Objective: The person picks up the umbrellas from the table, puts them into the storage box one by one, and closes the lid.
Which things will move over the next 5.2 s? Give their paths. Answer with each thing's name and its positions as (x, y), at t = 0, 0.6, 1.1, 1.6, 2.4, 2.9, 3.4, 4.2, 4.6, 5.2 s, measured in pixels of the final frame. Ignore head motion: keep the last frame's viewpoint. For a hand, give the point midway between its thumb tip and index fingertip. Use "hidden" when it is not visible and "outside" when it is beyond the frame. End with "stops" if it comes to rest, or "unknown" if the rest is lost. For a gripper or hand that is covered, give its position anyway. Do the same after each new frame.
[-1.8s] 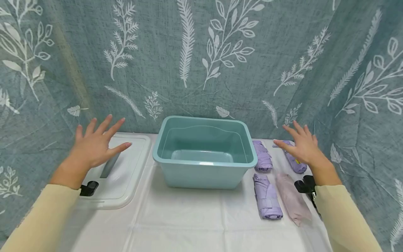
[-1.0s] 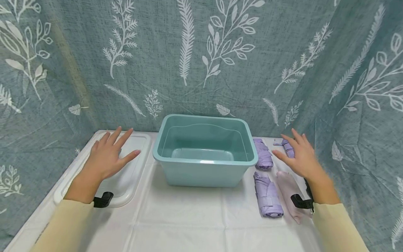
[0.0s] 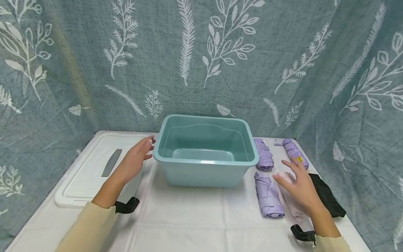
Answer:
right hand: (268, 167) (273, 176) (277, 179) (280, 182) (281, 184) (280, 183) (279, 183) (255, 184) (252, 186) (250, 186)

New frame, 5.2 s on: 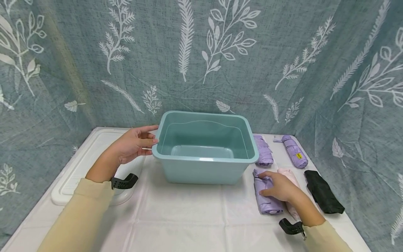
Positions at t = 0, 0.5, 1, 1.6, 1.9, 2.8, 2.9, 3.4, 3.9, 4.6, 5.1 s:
folded lavender umbrella: (268, 193) (266, 192) (265, 191) (261, 192) (264, 189) (276, 176) (277, 173) (276, 157) (264, 143) (242, 130) (228, 122)
right hand: (249, 183) (247, 183) (247, 184) (246, 188) (248, 184) (262, 171) (263, 167) (262, 153) (251, 139) (230, 124) (216, 117)

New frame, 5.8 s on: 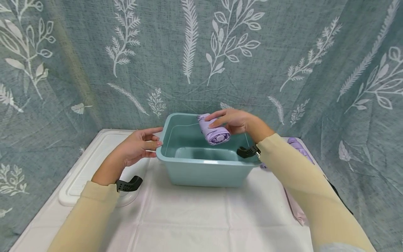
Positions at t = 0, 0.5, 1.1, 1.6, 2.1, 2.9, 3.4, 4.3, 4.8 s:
folded lavender umbrella: (213, 129) (201, 138) (195, 146) (191, 152) (185, 153) (180, 155) stops
right hand: (199, 123) (187, 135) (181, 142) (178, 148) (177, 153) (175, 152) (175, 150) (202, 124) (231, 125)

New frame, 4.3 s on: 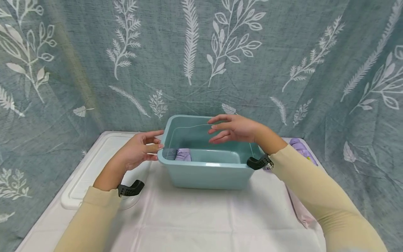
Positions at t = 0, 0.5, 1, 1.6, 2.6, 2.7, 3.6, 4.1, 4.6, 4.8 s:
right hand: (203, 126) (233, 126) (259, 133) (274, 152) (292, 178) (293, 180) (290, 190) (286, 193) stops

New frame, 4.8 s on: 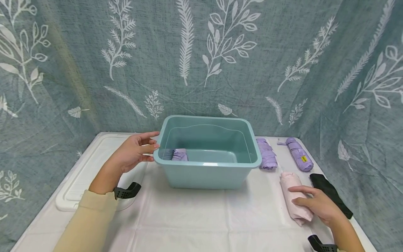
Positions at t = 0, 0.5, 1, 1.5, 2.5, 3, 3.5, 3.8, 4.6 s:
folded pale pink umbrella: (296, 198) (296, 197) (294, 197) (292, 197) (282, 186) (284, 172) (280, 159) (274, 151) (260, 136)
right hand: (280, 193) (278, 192) (277, 191) (276, 190) (268, 177) (271, 164) (268, 152) (262, 144) (248, 129)

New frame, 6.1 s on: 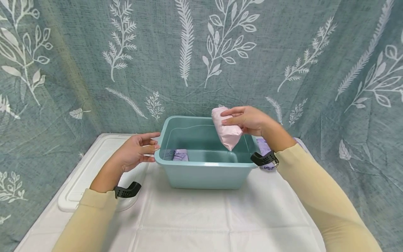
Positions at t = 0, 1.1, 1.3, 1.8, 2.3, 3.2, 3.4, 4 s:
folded pale pink umbrella: (226, 127) (209, 137) (206, 141) (202, 148) (204, 149) (204, 155) stops
right hand: (214, 120) (197, 131) (194, 135) (189, 142) (189, 144) (190, 152) stops

